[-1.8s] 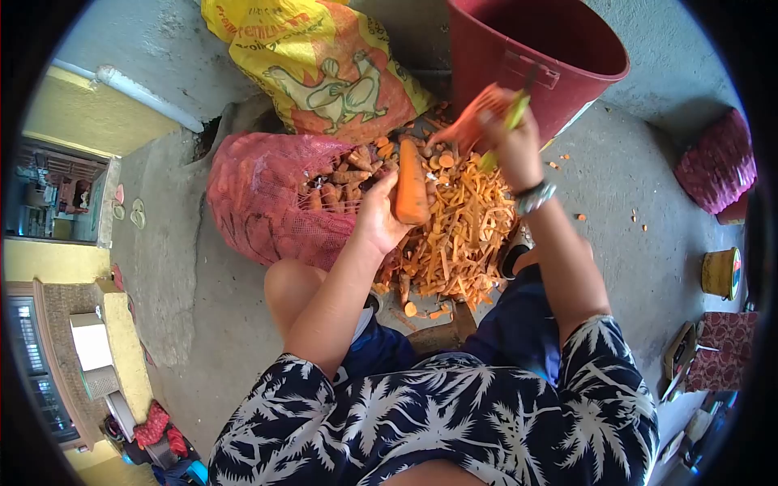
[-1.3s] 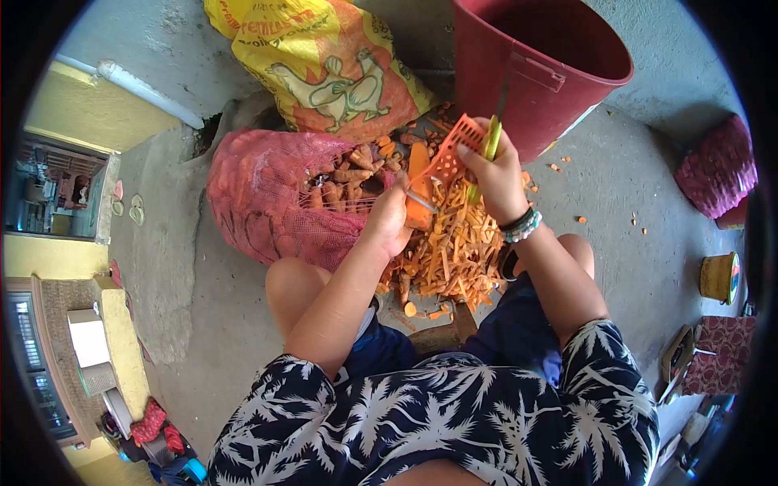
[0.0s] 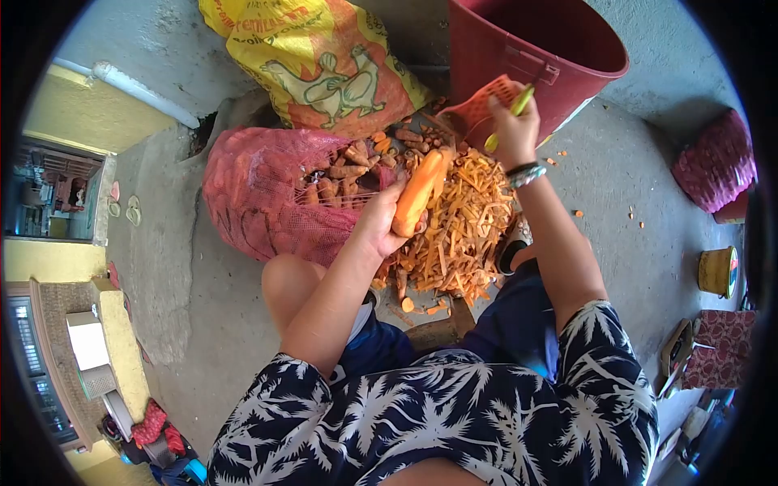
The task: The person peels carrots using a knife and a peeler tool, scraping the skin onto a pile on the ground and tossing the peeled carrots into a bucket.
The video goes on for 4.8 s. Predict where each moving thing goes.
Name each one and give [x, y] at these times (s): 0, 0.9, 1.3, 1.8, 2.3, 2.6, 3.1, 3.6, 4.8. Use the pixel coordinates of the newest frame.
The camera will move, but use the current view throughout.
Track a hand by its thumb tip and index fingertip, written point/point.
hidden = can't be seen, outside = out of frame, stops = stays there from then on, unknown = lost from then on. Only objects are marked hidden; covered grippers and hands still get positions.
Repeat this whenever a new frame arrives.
orange plastic peeler: [478, 107] [470, 201] [455, 219] [431, 206] [481, 124] [483, 114] [477, 121] [467, 139] [438, 227]
knife with yellow-green handle: [518, 106] [468, 152] [445, 172] [448, 161] [514, 114] [522, 107] [513, 116] [502, 118] [428, 179]
long tapered carrot: [417, 193] [396, 174] [394, 170] [381, 159] [415, 187] [418, 185] [418, 182] [408, 174] [376, 174]
left hand: [403, 176]/[425, 183] [404, 181]/[401, 186] [404, 184]/[399, 182] [376, 164]/[370, 156] [431, 213]/[424, 188] [428, 207]/[415, 193] [414, 206]/[402, 193] [415, 191]/[419, 195] [393, 196]/[389, 189]
right hand: [491, 99]/[501, 85] [463, 181]/[452, 158] [452, 204]/[436, 189] [435, 183]/[427, 173] [492, 118]/[505, 103] [488, 106]/[502, 92] [485, 114]/[496, 106] [473, 128]/[474, 113] [436, 191]/[431, 181]

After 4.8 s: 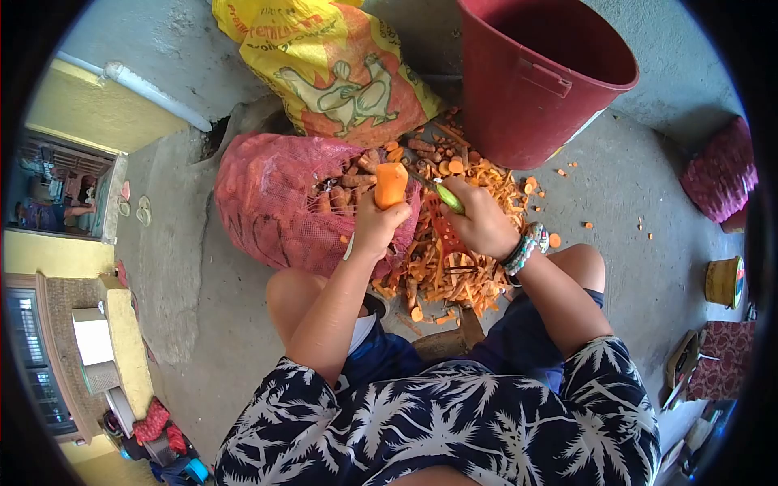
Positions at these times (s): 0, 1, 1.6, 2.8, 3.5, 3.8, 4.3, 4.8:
orange plastic peeler: [451, 241] [472, 135] [496, 131] [440, 131] [468, 114] [480, 111] [453, 146] [448, 154]
knife with yellow-green handle: [442, 193] [523, 128] [539, 136] [488, 117] [514, 108] [520, 105] [466, 124] [453, 132]
long tapered carrot: [390, 187] [411, 197] [396, 191] [400, 180] [408, 178] [407, 168] [449, 222] [482, 229]
left hand: [407, 209]/[404, 202] [431, 220]/[423, 215] [425, 208]/[415, 193] [418, 208]/[400, 160] [411, 173]/[407, 152] [412, 175]/[401, 151] [454, 244]/[471, 182] [477, 249]/[502, 205]
right hand: [450, 205]/[445, 195] [489, 128]/[493, 126] [514, 125]/[517, 126] [453, 123]/[459, 108] [485, 103]/[492, 98] [495, 101]/[504, 99] [459, 139]/[468, 126] [453, 147]/[456, 129]

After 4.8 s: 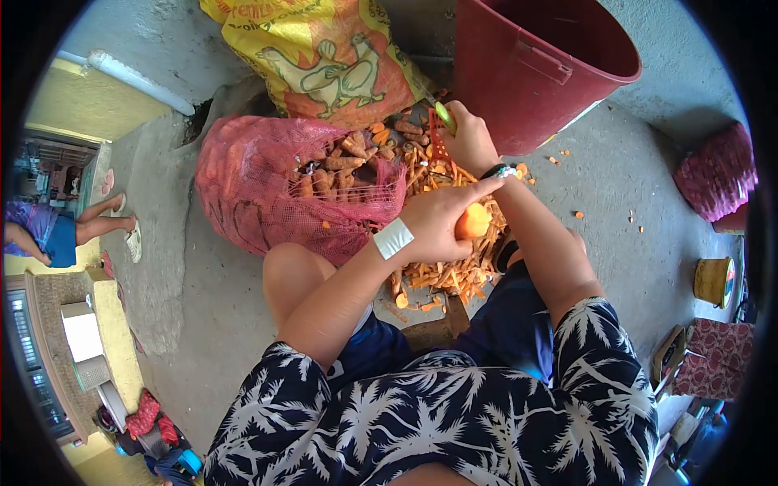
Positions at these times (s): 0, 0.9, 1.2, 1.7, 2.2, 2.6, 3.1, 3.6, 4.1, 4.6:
orange plastic peeler: [436, 137] [445, 122] [503, 112] [512, 105] [484, 97] [474, 104] [466, 113] [431, 213] [441, 223] [428, 219]
knife with yellow-green handle: [442, 114] [498, 120] [543, 130] [551, 124] [523, 104] [512, 108] [507, 110] [440, 189] [435, 188] [420, 181]
long tapered carrot: [473, 221] [383, 161] [381, 167] hidden hidden hidden hidden hidden hidden hidden
short thick carrot: hidden hidden hidden hidden hidden [315, 176] [327, 173] [370, 179] [386, 187] [389, 197]
left hand: [466, 242]/[495, 195] [386, 170]/[371, 152] [379, 175]/[364, 159] unknown
right hand: [443, 130]/[446, 111] [460, 119]/[469, 116] [517, 115]/[528, 118] [527, 107]/[534, 110] [497, 97]/[503, 94] [486, 102]/[491, 101] [479, 108]/[486, 106] [444, 210]/[441, 190] [443, 210]/[438, 194] [429, 196]/[428, 187]

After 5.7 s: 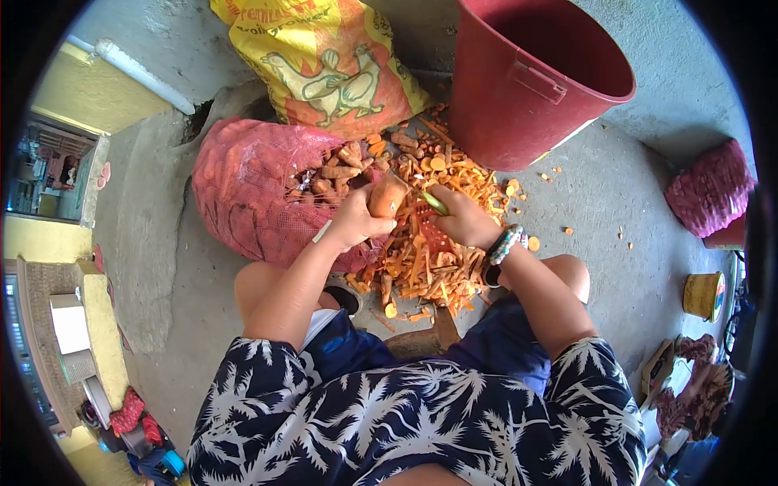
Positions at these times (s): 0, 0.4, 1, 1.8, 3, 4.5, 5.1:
orange plastic peeler: [435, 236] [436, 240] [423, 233] [430, 198] [419, 163] stops
knife with yellow-green handle: [430, 200] [424, 202] [422, 199] [467, 162] [458, 144] [465, 151] [465, 154]
short thick carrot: [387, 197] [383, 195] [389, 198] [363, 172] [396, 182] [379, 173] [388, 177]
left hand: [395, 223]/[394, 198] [389, 217]/[381, 182] [390, 220]/[387, 197] [329, 162]/[374, 154] [371, 163]/[399, 160] [368, 162]/[390, 160] [371, 165]/[396, 163]
right hand: [437, 218]/[432, 203] [436, 219]/[429, 207] [424, 214]/[422, 205] [444, 177]/[441, 172] [428, 154]/[442, 135] [430, 153]/[441, 145] [428, 161]/[441, 146]

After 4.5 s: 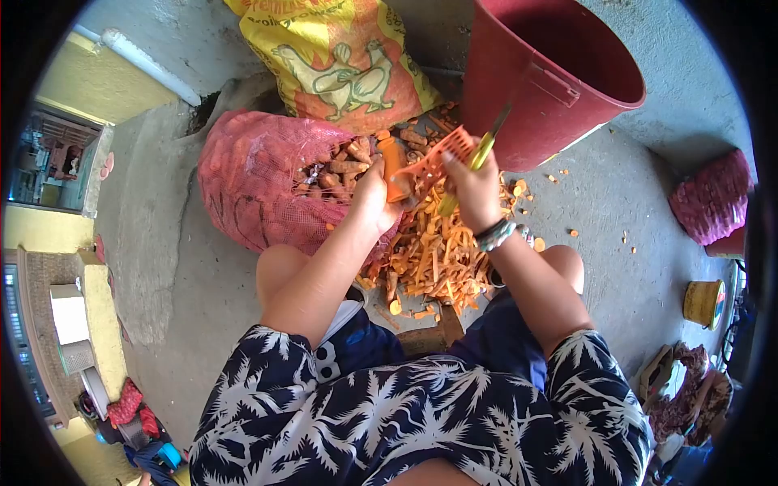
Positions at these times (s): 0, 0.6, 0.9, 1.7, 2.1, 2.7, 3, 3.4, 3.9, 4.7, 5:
orange plastic peeler: [435, 163] [435, 165] [472, 122] [440, 168] [462, 135] [465, 130] [435, 166] [484, 120] [447, 135] [481, 122] [431, 170]
knife with yellow-green handle: [483, 149] [482, 153] [516, 119] [491, 154] [509, 136] [513, 129] [483, 146] [537, 122] [491, 124] [532, 122] [484, 155]
short thick carrot: [393, 169] [403, 172] [407, 182] [410, 180] [401, 183] [403, 186] [401, 185] [399, 186] [410, 193] [406, 190] [398, 181]
left hand: [382, 157]/[405, 156] [386, 160]/[411, 159] [390, 160]/[414, 165] [391, 164]/[415, 163] [381, 158]/[403, 161] [390, 161]/[410, 167] [384, 154]/[407, 158] [384, 158]/[407, 165] [392, 161]/[417, 166] [397, 166]/[421, 171] [382, 157]/[406, 157]
right hand: [448, 150]/[458, 142] [445, 158]/[458, 144] [485, 114]/[494, 107] [453, 157]/[465, 141] [472, 132]/[484, 124] [477, 125]/[487, 118] [445, 157]/[455, 138] [500, 110]/[513, 106] [455, 129]/[466, 115] [497, 109]/[510, 102] [445, 158]/[458, 141]

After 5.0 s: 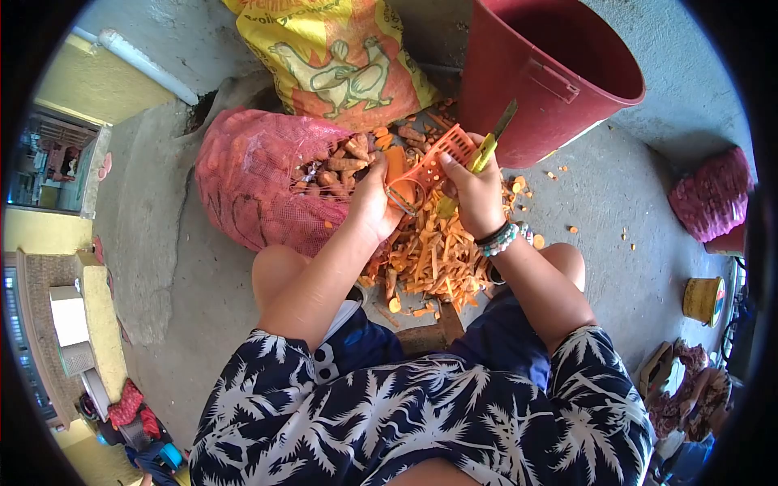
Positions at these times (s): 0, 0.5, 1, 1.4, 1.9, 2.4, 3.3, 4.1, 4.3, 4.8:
orange plastic peeler: [430, 166] [460, 122] [507, 121] [516, 120] [496, 190] [512, 190] [464, 274] [456, 181] [442, 169] [472, 141]
knife with yellow-green handle: [484, 151] [511, 117] [556, 123] [561, 126] [486, 160] [500, 181] [460, 221] [507, 175] [490, 156] [514, 142]
short thick carrot: [396, 177] [403, 192] [396, 202] hidden hidden hidden hidden hidden hidden hidden
stubby brownish carrot: hidden hidden hidden hidden hidden hidden [408, 201] [390, 180] [416, 193] [418, 197]
left hand: [380, 154]/[404, 154] [393, 167]/[416, 170] [390, 178]/[409, 190] outside [403, 140]/[400, 145] [406, 139]/[404, 126] [407, 236]/[407, 206] [373, 157]/[390, 162] [394, 171]/[420, 176] [402, 182]/[426, 183]
right hand: [444, 154]/[457, 137] [473, 114]/[483, 102] [524, 113]/[534, 107] [535, 112]/[543, 110] [487, 166]/[492, 164] [516, 186]/[515, 180] [459, 241]/[459, 230] [470, 172]/[476, 160] [456, 160]/[468, 147] [481, 139]/[491, 131]

